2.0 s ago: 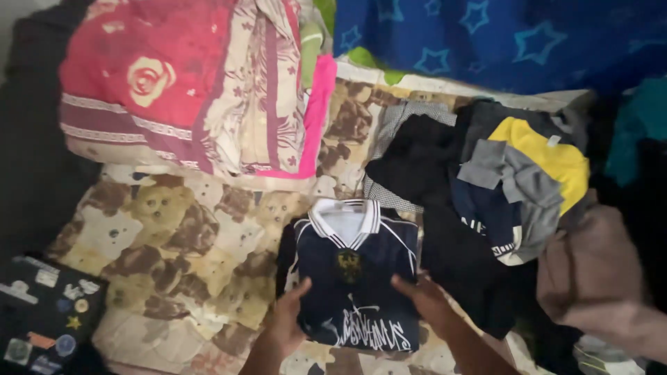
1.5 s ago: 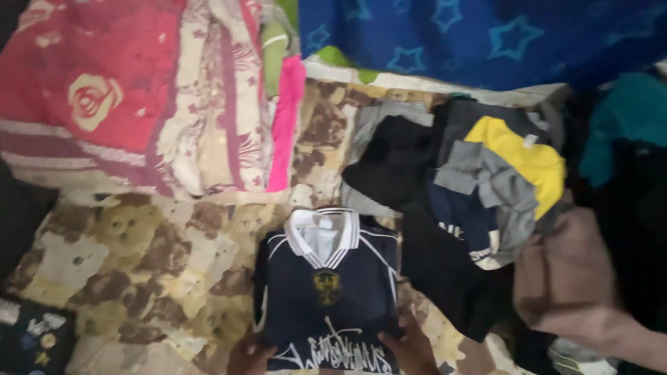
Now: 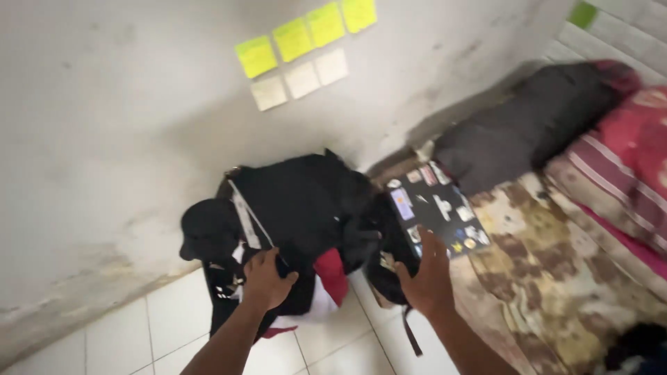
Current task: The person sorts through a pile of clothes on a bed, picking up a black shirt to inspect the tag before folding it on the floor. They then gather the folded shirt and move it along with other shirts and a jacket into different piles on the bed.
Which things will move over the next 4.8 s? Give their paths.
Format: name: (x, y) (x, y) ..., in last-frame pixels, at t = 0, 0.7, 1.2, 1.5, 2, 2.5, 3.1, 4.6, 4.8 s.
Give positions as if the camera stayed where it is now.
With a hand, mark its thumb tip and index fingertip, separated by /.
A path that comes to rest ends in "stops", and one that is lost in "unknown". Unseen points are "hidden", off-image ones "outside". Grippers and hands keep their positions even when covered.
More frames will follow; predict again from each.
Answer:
black shirt with badge and gray trim: (292, 219) (265, 214) (283, 206) (324, 233) (299, 232) (427, 250) outside (574, 263) (577, 315)
left hand: (296, 279)/(278, 246) (253, 216)/(210, 216) (308, 202)/(302, 203) (323, 186)/(329, 191) (379, 193)/(393, 184) (401, 113)/(396, 105) unknown
right hand: (401, 264)/(423, 228) (271, 234)/(283, 212) (299, 227)/(313, 210) (366, 243)/(365, 248) (369, 212)/(413, 166) outside unknown

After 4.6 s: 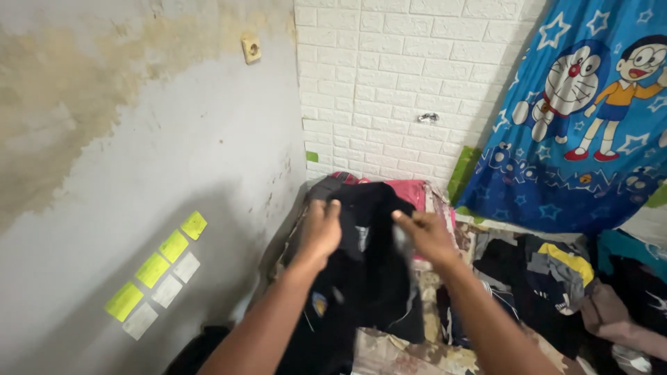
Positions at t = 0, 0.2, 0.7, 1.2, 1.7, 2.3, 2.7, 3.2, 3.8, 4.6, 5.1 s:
black shirt with badge and gray trim: (354, 281) (361, 296) (369, 298) (377, 308) (377, 297) (375, 313) (373, 318) (376, 323) (378, 319) (381, 328) (389, 315)
left hand: (336, 200)/(329, 208) (351, 200)/(351, 211) (345, 202)/(348, 212) (395, 246)/(377, 230) (357, 231)/(340, 227) (375, 258)/(369, 245) (380, 265)/(377, 252) (375, 261)/(376, 249) (380, 268)/(372, 256) (382, 263)/(373, 256) (382, 263)/(367, 255)
right hand: (398, 218)/(409, 240) (389, 220)/(376, 220) (381, 254)/(386, 238) (392, 224)/(393, 230) (409, 227)/(412, 233) (390, 259)/(390, 249) (391, 260)/(392, 248) (389, 266)/(396, 247) (390, 268)/(398, 250) (390, 269)/(401, 246) (397, 264)/(406, 242)

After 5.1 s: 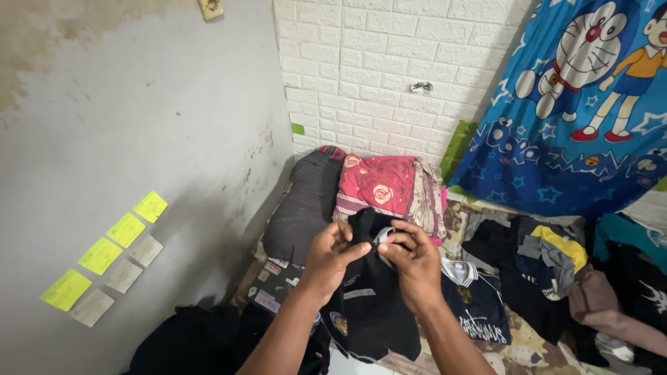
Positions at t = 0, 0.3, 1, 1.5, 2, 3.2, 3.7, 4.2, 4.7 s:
black shirt with badge and gray trim: (373, 304) (370, 313) (382, 311) (391, 312) (392, 327) (389, 338) (399, 334) (411, 359) outside
left hand: (367, 248)/(352, 240) (366, 249)/(346, 243) (385, 247)/(364, 244) (394, 256)/(373, 253) (393, 259)/(371, 255) (403, 257)/(408, 245) (407, 257)/(410, 245) (414, 270)/(415, 257) (420, 352)/(419, 348)
right hand: (385, 248)/(395, 224) (381, 247)/(385, 225) (407, 239)/(412, 226) (426, 245)/(431, 224) (438, 274)/(448, 258) (418, 252)/(427, 239) (414, 263)/(429, 242) (424, 277)/(439, 253) (418, 354)/(440, 294)

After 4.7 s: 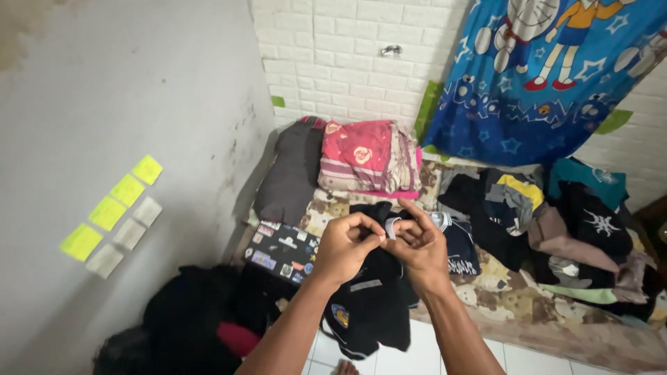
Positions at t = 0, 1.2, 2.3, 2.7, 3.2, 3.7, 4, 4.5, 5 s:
black shirt with badge and gray trim: (370, 302) outside outside outside outside outside outside outside outside
left hand: (381, 238)/(380, 235) (524, 363)/(521, 344) outside outside outside outside outside outside outside
right hand: (381, 245)/(398, 202) (513, 355)/(545, 311) outside outside outside outside/(666, 323) (659, 322)/outside outside outside

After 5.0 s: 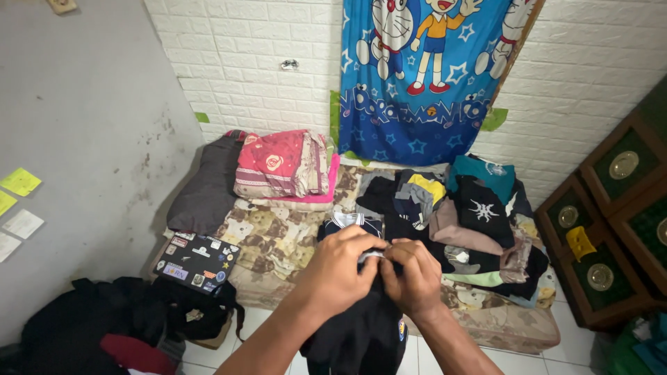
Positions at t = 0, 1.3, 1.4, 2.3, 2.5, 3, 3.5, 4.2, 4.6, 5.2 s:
black shirt with badge and gray trim: (360, 331) (365, 320) (365, 320) (357, 313) (355, 317) (346, 325) (356, 327) (358, 322) (365, 325) (357, 322)
left hand: (374, 257)/(381, 246) (351, 252)/(349, 252) (346, 250)/(348, 253) (340, 256)/(351, 239) (356, 260)/(358, 240) (371, 272)/(353, 250) (343, 260)/(346, 258) (359, 253)/(353, 263) (359, 254)/(352, 261) (361, 258)/(356, 266)
right hand: (381, 252)/(390, 253) (373, 242)/(372, 247) (374, 244)/(372, 249) (361, 267)/(369, 261) (359, 270)/(365, 266) (369, 264)/(372, 261) (367, 259)/(372, 259) (374, 259)/(376, 254) (369, 262)/(371, 259) (366, 263)/(373, 259)

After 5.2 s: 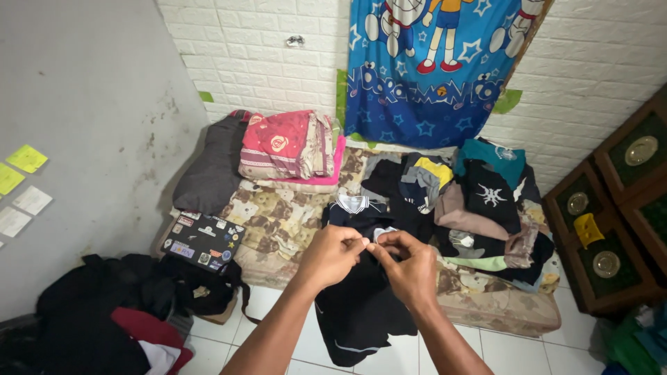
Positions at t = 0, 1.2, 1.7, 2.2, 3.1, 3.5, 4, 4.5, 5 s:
black shirt with badge and gray trim: (362, 304) (346, 305) (353, 295) (342, 304) (349, 303) (351, 312) (365, 311) (362, 312) (358, 312)
left hand: (366, 240)/(361, 249) (373, 245)/(369, 236) (371, 236)/(366, 228) (374, 241)/(371, 230) (362, 237)/(357, 234) (368, 249)/(369, 241) (372, 250)/(374, 243) (369, 240)/(376, 231) (365, 224)/(365, 226)
right hand: (372, 245)/(379, 242) (377, 246)/(383, 234) (377, 237)/(385, 236) (374, 242)/(382, 243) (375, 242)/(377, 239) (376, 234)/(370, 241) (378, 234)/(375, 243) (381, 240)/(377, 233) (378, 236)/(378, 227)

